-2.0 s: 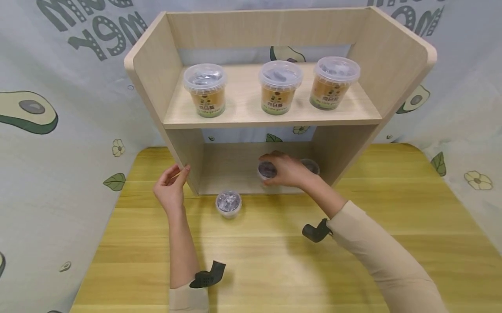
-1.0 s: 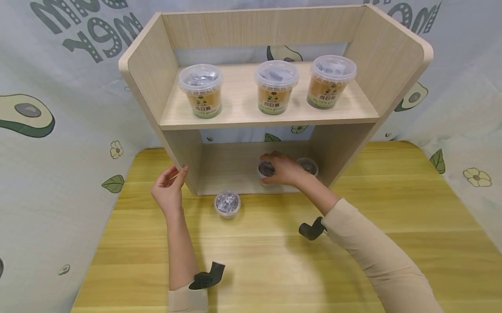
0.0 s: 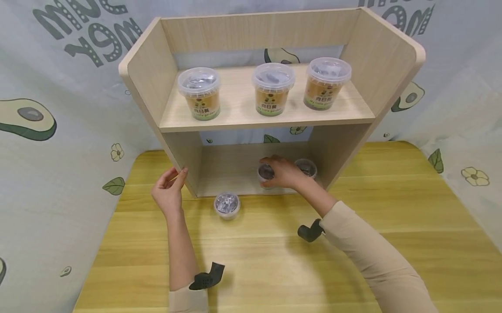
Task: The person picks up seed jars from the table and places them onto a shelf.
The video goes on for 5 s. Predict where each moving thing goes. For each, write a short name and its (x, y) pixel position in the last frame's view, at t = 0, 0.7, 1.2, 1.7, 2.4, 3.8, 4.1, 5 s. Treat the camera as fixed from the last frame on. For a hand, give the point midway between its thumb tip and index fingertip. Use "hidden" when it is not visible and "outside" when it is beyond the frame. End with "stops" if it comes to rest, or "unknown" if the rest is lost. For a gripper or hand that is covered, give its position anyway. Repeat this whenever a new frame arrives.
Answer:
right hand: (270, 174) (269, 169) (270, 168) (273, 174) (277, 191) (252, 196) (246, 198) (235, 204)

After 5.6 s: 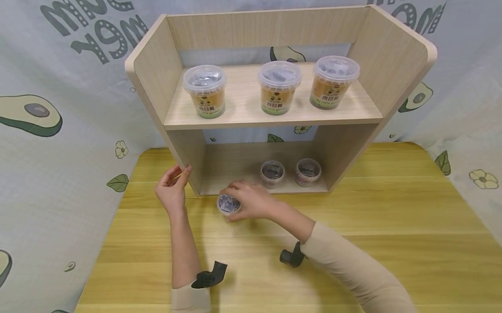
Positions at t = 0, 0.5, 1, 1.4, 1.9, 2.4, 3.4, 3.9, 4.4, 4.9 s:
small clear seed jar: (229, 204) (229, 204) (228, 205) (228, 205) (228, 205) (229, 191) (225, 174) (223, 169) (220, 172) (220, 174)
right hand: (232, 209) (230, 209) (230, 208) (231, 207) (231, 206) (233, 194) (228, 176) (227, 171) (225, 174) (224, 175)

